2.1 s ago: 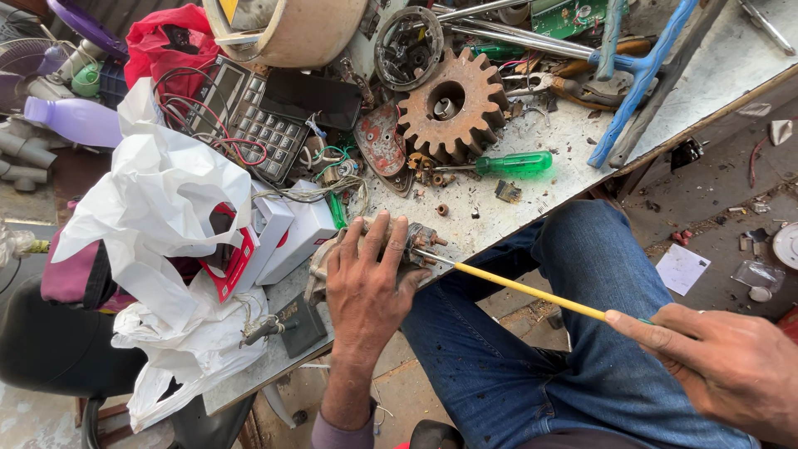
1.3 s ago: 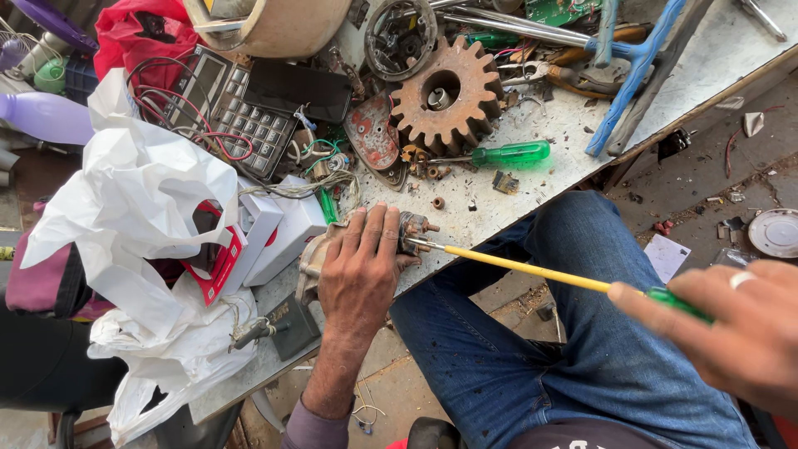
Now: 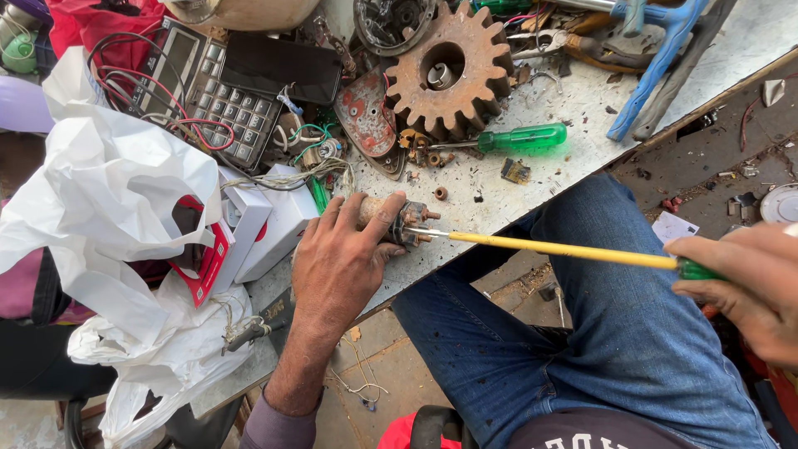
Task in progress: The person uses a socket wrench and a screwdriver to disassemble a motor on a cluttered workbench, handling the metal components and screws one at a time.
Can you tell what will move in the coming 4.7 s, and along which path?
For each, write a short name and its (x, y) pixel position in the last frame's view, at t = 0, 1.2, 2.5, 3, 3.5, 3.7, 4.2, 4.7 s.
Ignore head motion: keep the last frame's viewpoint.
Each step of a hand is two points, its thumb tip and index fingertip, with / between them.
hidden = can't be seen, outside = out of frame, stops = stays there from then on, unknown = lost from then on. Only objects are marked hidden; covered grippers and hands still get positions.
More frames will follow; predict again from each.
long yellow-shaft screwdriver with green handle: (589, 253) (586, 270) stops
right hand: (684, 298)/(658, 255) (685, 319)/(646, 283) (676, 300)/(652, 277) (713, 304)/(650, 285) (698, 311)/(671, 267) (669, 301)/(634, 249) (687, 308)/(653, 265) (695, 319)/(654, 275)

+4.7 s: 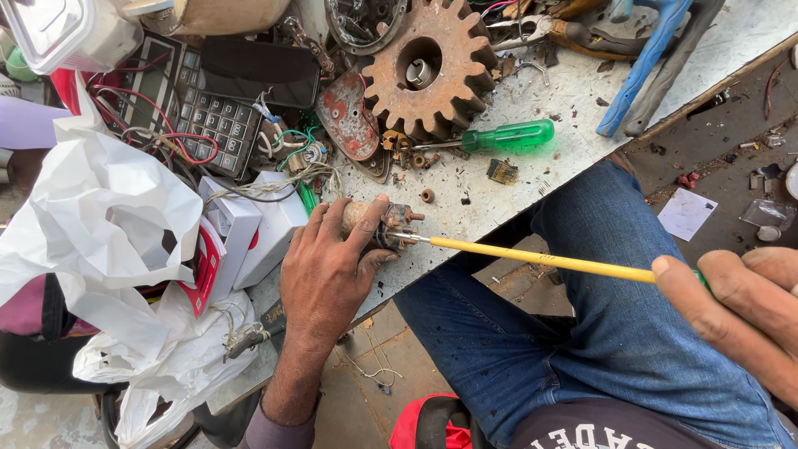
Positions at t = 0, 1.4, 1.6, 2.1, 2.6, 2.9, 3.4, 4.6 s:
long yellow-shaft screwdriver with green handle: (580, 266) (589, 248) (591, 253) (596, 252) (596, 248) (600, 250) (597, 246) (592, 245)
right hand: (704, 315)/(659, 271) (686, 281)/(673, 248) (688, 296)/(692, 257) (702, 296)/(689, 251) (681, 289)/(683, 239) (693, 291)/(684, 259) (699, 280)/(693, 245) (689, 288)/(696, 231)

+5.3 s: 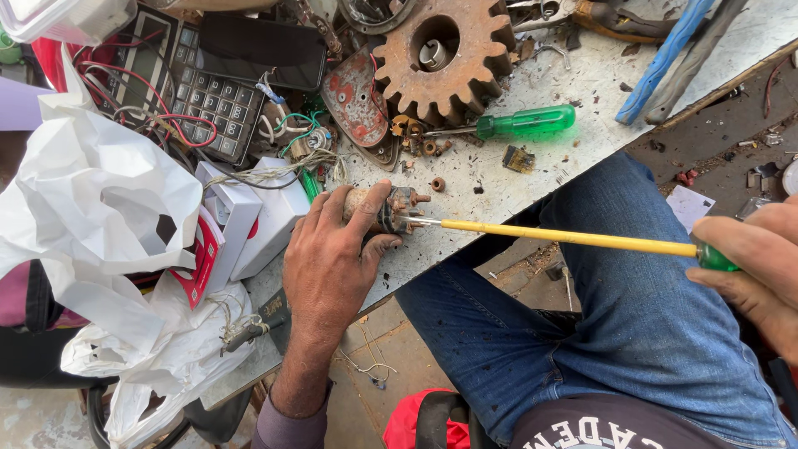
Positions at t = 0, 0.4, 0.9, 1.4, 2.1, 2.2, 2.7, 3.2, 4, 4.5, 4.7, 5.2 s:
long yellow-shaft screwdriver with green handle: (598, 241) (599, 236) (602, 229) (600, 223) (580, 207) (581, 203) (583, 210) (581, 219) (578, 196) (580, 220) (579, 227) (583, 254)
rusty metal starter motor: (364, 210) (365, 210) (365, 213) (363, 213) (363, 212) (365, 211) (364, 215) (362, 216) (377, 232) (373, 236) stops
left hand: (401, 243)/(383, 183) (402, 243)/(383, 184) (402, 246)/(382, 186) (400, 246)/(381, 186) (402, 244)/(381, 183) (402, 244)/(381, 184) (401, 246)/(383, 187) (402, 246)/(382, 188) (411, 265)/(399, 205) (430, 269)/(402, 213) (426, 265)/(403, 216) (425, 261)/(400, 218)
right hand: (698, 278)/(700, 230) (692, 274)/(683, 230) (697, 256)/(690, 218) (684, 244)/(659, 217) (620, 232)/(618, 194) (618, 223)/(612, 191) (608, 227)/(610, 197) (609, 242)/(610, 213) (601, 215)/(616, 187) (599, 228)/(616, 221) (601, 233)/(609, 228) (608, 259)/(618, 266)

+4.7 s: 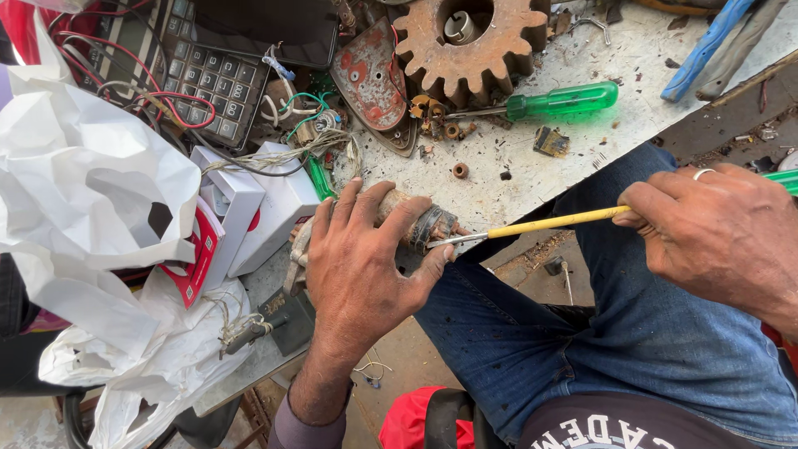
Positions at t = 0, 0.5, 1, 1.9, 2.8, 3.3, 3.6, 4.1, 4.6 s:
long yellow-shaft screwdriver with green handle: (606, 213) (611, 242) (617, 267) (610, 240) (618, 272) (621, 248) (617, 240) (607, 227) (606, 219)
left hand: (448, 255)/(423, 202) (447, 251)/(420, 204) (452, 265)/(419, 203) (450, 254)/(417, 204) (429, 258)/(412, 193) (432, 249)/(402, 185) (434, 247)/(402, 185) (434, 245)/(405, 176) (427, 239)/(405, 174)
right hand: (630, 220)/(638, 215) (639, 247)/(651, 254) (639, 282)/(652, 282) (637, 248)/(642, 250) (634, 295)/(653, 267) (647, 260)/(658, 239) (636, 255)/(646, 229) (625, 238)/(638, 215) (609, 233)/(629, 213)

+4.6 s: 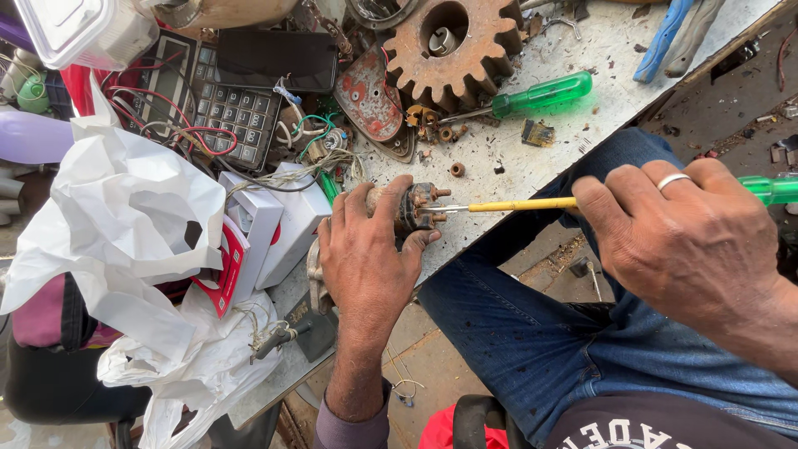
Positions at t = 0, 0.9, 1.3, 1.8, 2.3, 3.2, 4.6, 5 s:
long yellow-shaft screwdriver with green handle: (591, 201) (588, 195) (595, 191) (592, 190) (589, 190) (587, 176) (592, 169) (591, 166)
right hand: (594, 214)/(613, 193) (585, 195)/(574, 175) (573, 209)/(568, 179) (580, 207)/(550, 180) (575, 206)/(552, 184) (574, 188)/(555, 172) (538, 178)/(536, 170) (540, 184)/(530, 163)

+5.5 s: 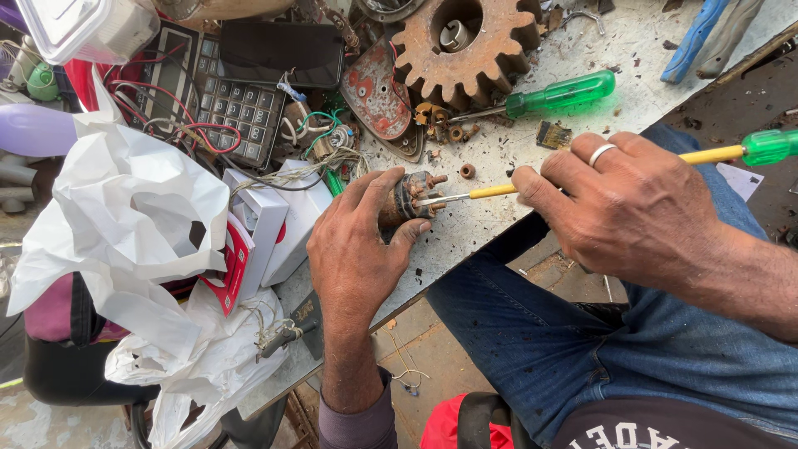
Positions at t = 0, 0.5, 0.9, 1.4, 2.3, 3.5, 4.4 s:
long yellow-shaft screwdriver with green handle: (611, 172) (613, 164) (553, 63) (478, 42) stops
left hand: (431, 230)/(396, 174) (432, 230)/(396, 175) (431, 232)/(395, 177) (421, 231)/(393, 170) (417, 229)/(394, 173) (411, 230)/(388, 170) (378, 230)/(386, 175)
right hand: (543, 190)/(529, 171) (544, 187)/(520, 174) (468, 103)/(458, 92) (427, 144)/(421, 143) (429, 205)/(417, 185) (452, 188)/(441, 155) (446, 229)/(432, 158)

